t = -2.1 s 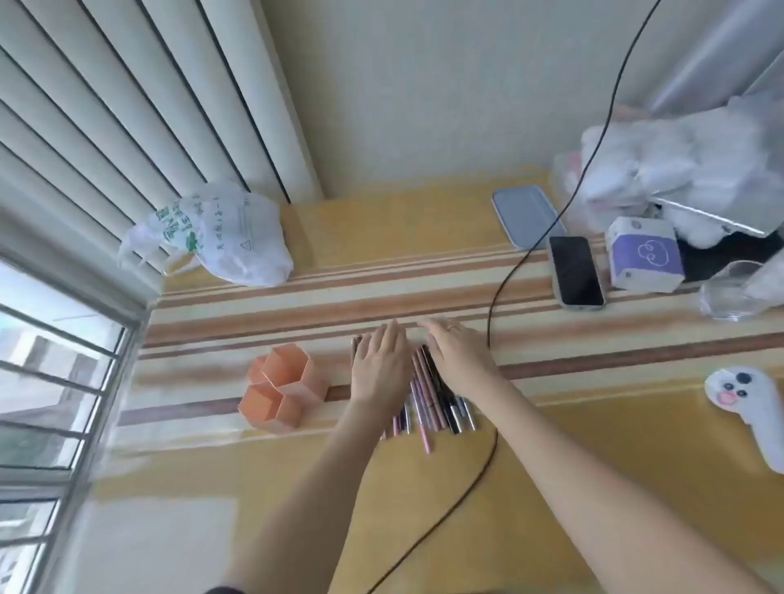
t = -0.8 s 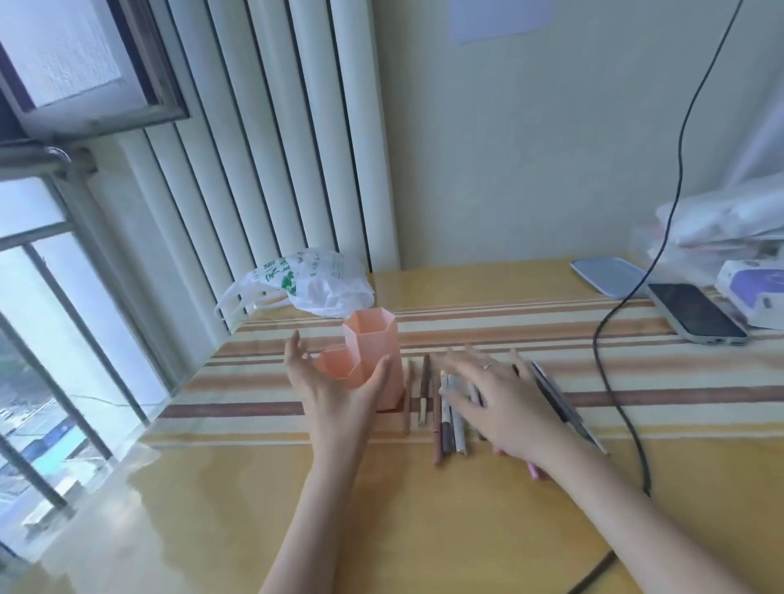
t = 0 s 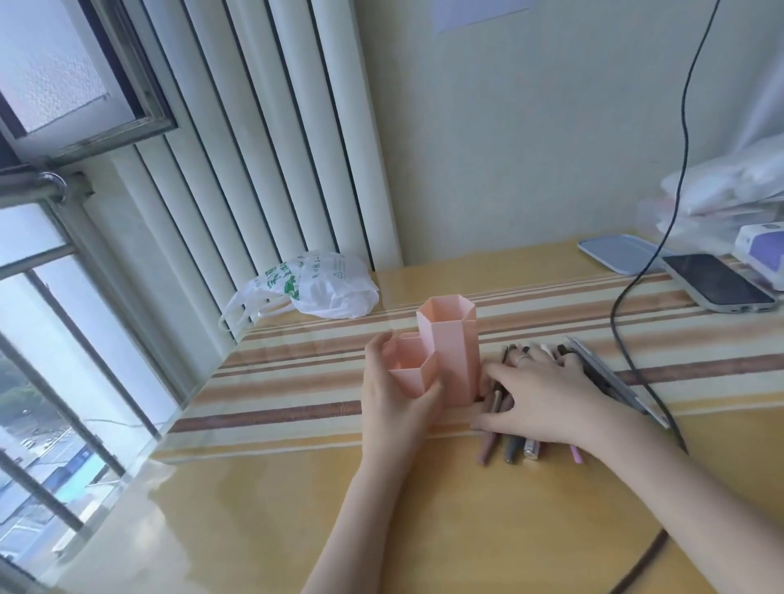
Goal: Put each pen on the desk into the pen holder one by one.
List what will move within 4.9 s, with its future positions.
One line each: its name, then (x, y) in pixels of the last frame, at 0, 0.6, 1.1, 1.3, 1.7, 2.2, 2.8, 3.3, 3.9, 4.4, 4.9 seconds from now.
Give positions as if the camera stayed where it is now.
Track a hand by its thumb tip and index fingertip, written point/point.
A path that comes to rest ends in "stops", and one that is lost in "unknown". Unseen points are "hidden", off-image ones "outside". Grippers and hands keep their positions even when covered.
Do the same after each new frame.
pink hexagonal pen holder: (435, 355) (434, 352) (434, 351) (441, 348) (456, 346) (447, 351) (416, 341) (415, 342) (444, 347) (411, 342) (411, 342)
pale rose slim pen: hidden hidden (475, 373) (499, 333) (499, 310) (446, 347) (416, 333) stops
dark pen with gold cap: (489, 390) (489, 390) (489, 390) (489, 390) (489, 390) (489, 390) (489, 390) (465, 375) (448, 344) (397, 351) (397, 351)
left hand: (444, 377)/(400, 332) (441, 380)/(395, 330) (440, 381)/(395, 330) (446, 386)/(398, 326) (469, 380)/(428, 327) (465, 381)/(424, 331) (427, 373)/(377, 326) (428, 373)/(380, 327) (465, 376)/(411, 323) (429, 372)/(371, 327) (426, 368)/(371, 327)
right hand: (466, 414)/(483, 389) (458, 407)/(478, 397) (464, 363)/(473, 372) (518, 308)/(501, 318) (567, 259)/(571, 260) (463, 321)/(456, 304) (492, 386)/(464, 381) (469, 366)/(462, 367) (452, 336)/(451, 315) (497, 367)/(475, 367) (488, 396)/(475, 404)

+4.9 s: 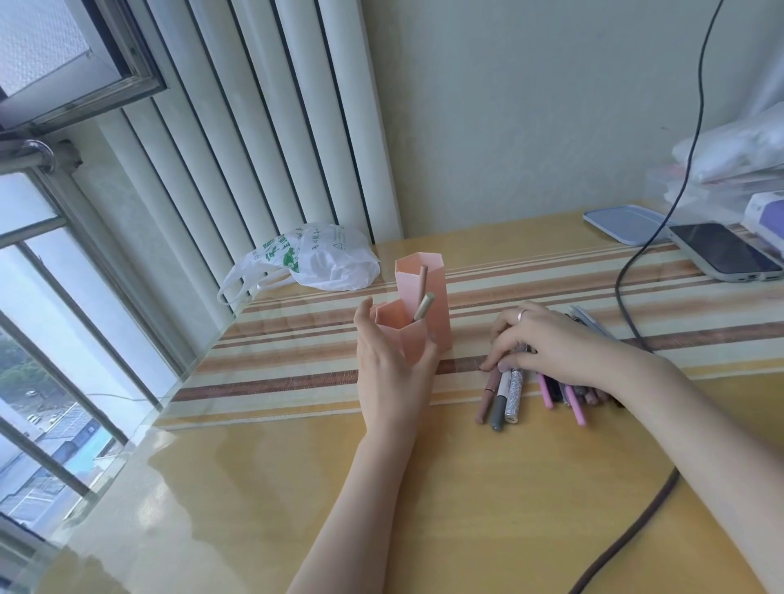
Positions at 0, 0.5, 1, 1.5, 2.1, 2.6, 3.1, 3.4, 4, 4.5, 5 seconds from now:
pink hexagonal pen holder: (414, 310) (431, 310) (449, 317) (425, 310) (420, 309) (420, 309) (421, 309) (420, 309) (421, 309) (421, 309) (449, 315)
mauve pen: (489, 392) (487, 270) (449, 302) (427, 296) stops
white pen with gray cap: (502, 396) (502, 396) (502, 396) (502, 396) (502, 396) (515, 408) (483, 400) (469, 404) (491, 408) (463, 397) (546, 255)
left hand: (430, 336)/(374, 295) (454, 337)/(390, 290) (473, 348)/(417, 294) (440, 337)/(387, 296) (439, 337)/(382, 294) (438, 335)/(381, 296) (438, 335)/(382, 296) (437, 337)/(381, 297) (435, 337)/(381, 297) (435, 338)/(382, 298) (459, 345)/(409, 295)
right hand: (491, 364)/(478, 372) (476, 292)/(500, 224) (455, 308)/(445, 273) (499, 298)/(474, 304) (508, 369)/(507, 367) (502, 403)/(480, 385) (463, 401)/(461, 388) (462, 395)/(447, 398) (485, 398)/(449, 404) (456, 395)/(463, 392) (570, 232)/(601, 210)

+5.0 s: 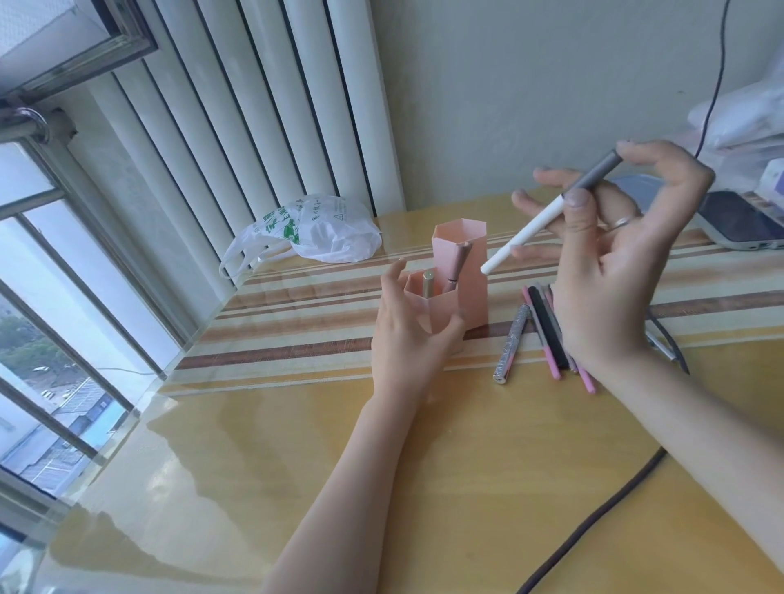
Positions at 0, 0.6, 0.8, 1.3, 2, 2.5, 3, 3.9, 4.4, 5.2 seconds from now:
pink hexagonal pen holder: (451, 282) (460, 292) (459, 286) (420, 278) (462, 291) (461, 293) (455, 282) (455, 282) (458, 298) (456, 297)
white pen with gray cap: (551, 211) (449, 273) (439, 269) stops
silver patterned pen: (511, 344) (511, 344) (511, 344) (506, 357) (485, 246) (452, 278) (421, 288) stops
thin pink and silver pen: (541, 333) (541, 333) (541, 333) (541, 333) (541, 333) (541, 333) (541, 333) (541, 297) (643, 143) (484, 226)
left hand: (461, 312)/(410, 261) (476, 316)/(421, 266) (472, 313)/(419, 264) (434, 304)/(383, 267) (477, 314)/(417, 260) (476, 315)/(421, 262) (464, 308)/(411, 271) (467, 309)/(414, 273) (446, 319)/(419, 275) (453, 316)/(417, 276)
right hand: (577, 188)/(611, 161) (483, 253)/(463, 248) (500, 240)/(480, 228) (509, 357)/(482, 358) (479, 241)/(503, 212) (468, 259)/(448, 257) (532, 280)/(528, 268) (518, 280)/(519, 235) (643, 140)/(744, 82) (563, 227)/(563, 184)

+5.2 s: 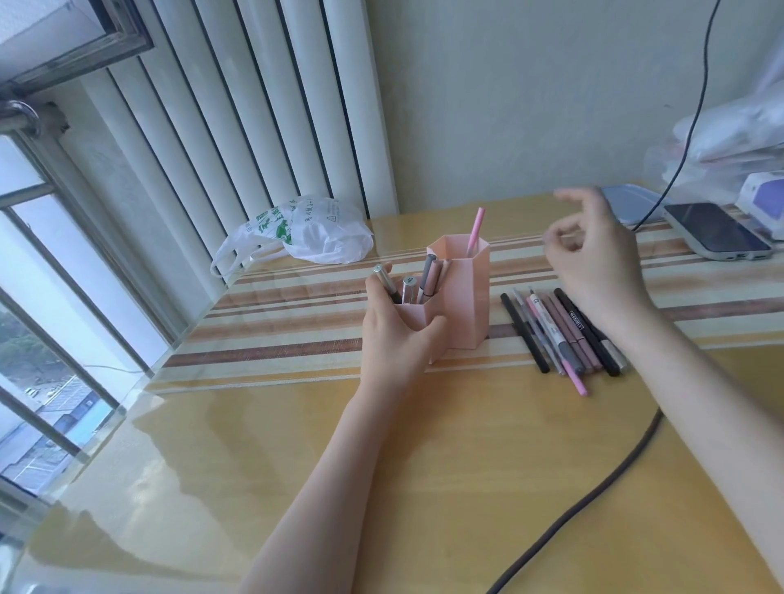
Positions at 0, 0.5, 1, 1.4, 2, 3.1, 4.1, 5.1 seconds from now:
black pen: (524, 333) (517, 332) (564, 204) (529, 212) (504, 215) (468, 246) (507, 217) (433, 270)
left hand: (439, 319)/(405, 279) (438, 320)/(403, 278) (436, 318)/(399, 286) (435, 317)/(401, 291) (433, 316)/(402, 290) (436, 319)/(404, 293) (450, 321)/(413, 265) (448, 324)/(419, 278)
right hand: (548, 234)/(549, 192) (496, 313)/(485, 300) (543, 204)/(525, 212) (521, 210)/(620, 114) (507, 222)/(559, 152) (465, 231)/(464, 211) (546, 161)/(572, 134) (480, 220)/(450, 207)

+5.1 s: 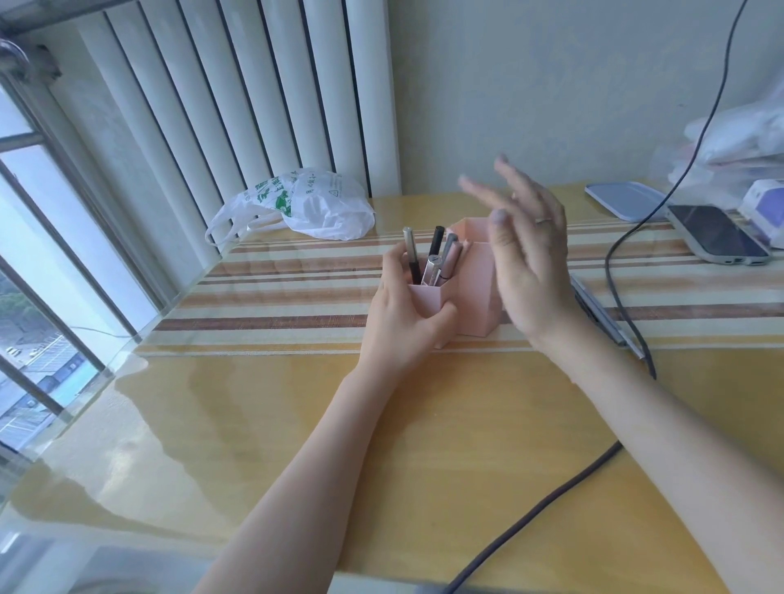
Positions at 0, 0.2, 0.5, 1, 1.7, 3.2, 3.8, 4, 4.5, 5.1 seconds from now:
white pen with gray cap: (552, 323) (552, 323) (552, 323) (564, 277) (586, 197) (454, 252) (443, 262) stops
thin lilac and silver pen: hidden hidden hidden hidden (539, 328) (539, 328) (539, 328) (517, 315) (539, 276) (593, 160)
left hand: (447, 305)/(422, 257) (447, 305)/(418, 276) (449, 303)/(421, 265) (451, 304)/(419, 249) (451, 303)/(421, 258) (459, 295)/(404, 260) (443, 297)/(402, 261) (435, 292)/(393, 260) (433, 293)/(393, 259) (447, 300)/(410, 242)
right hand: (491, 200)/(460, 185) (551, 214)/(527, 214) (563, 269)/(554, 271) (516, 301)/(510, 293) (550, 188)/(525, 224) (462, 240)/(453, 211) (502, 295)/(504, 295) (497, 317)/(516, 323) (524, 275)/(529, 272) (559, 182)/(668, 95)

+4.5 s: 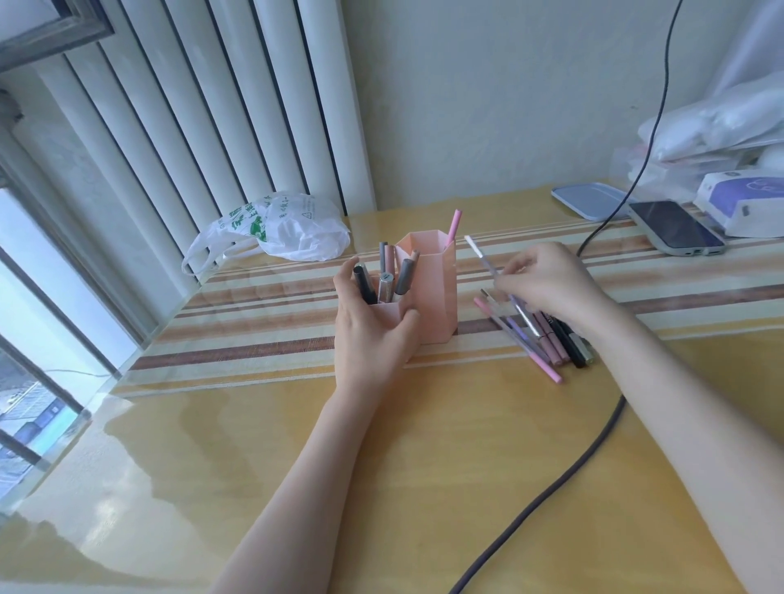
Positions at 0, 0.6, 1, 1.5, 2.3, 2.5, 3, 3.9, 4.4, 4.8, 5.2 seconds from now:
pink hexagonal pen holder: (414, 294) (431, 296) stops
thin lilac and silver pen: (502, 287) (538, 176) (451, 242) (451, 229) stops
thin pink and gray pen: (518, 339) (518, 339) (518, 339) (518, 339) (507, 352) (495, 324) (567, 213) (467, 230) stops
thin lavender pen: (512, 326) (512, 326) (512, 326) (512, 326) (512, 326) (512, 326) (512, 326) (512, 326) (491, 354) (521, 353) (574, 180)
left hand: (407, 310)/(366, 279) (421, 315)/(381, 261) (419, 316)/(379, 265) (417, 309)/(374, 265) (414, 312)/(371, 257) (414, 312)/(371, 259) (416, 314)/(375, 261) (415, 315)/(376, 266) stops
right hand: (495, 284)/(499, 281) (513, 195)/(604, 108) (463, 226)/(448, 216) (491, 281)/(492, 281) (471, 315)/(479, 298) (499, 307)/(495, 297) (608, 176)/(633, 129) (488, 248)/(500, 231) (475, 334)/(480, 339) (495, 320)/(474, 283) (567, 200)/(665, 103)

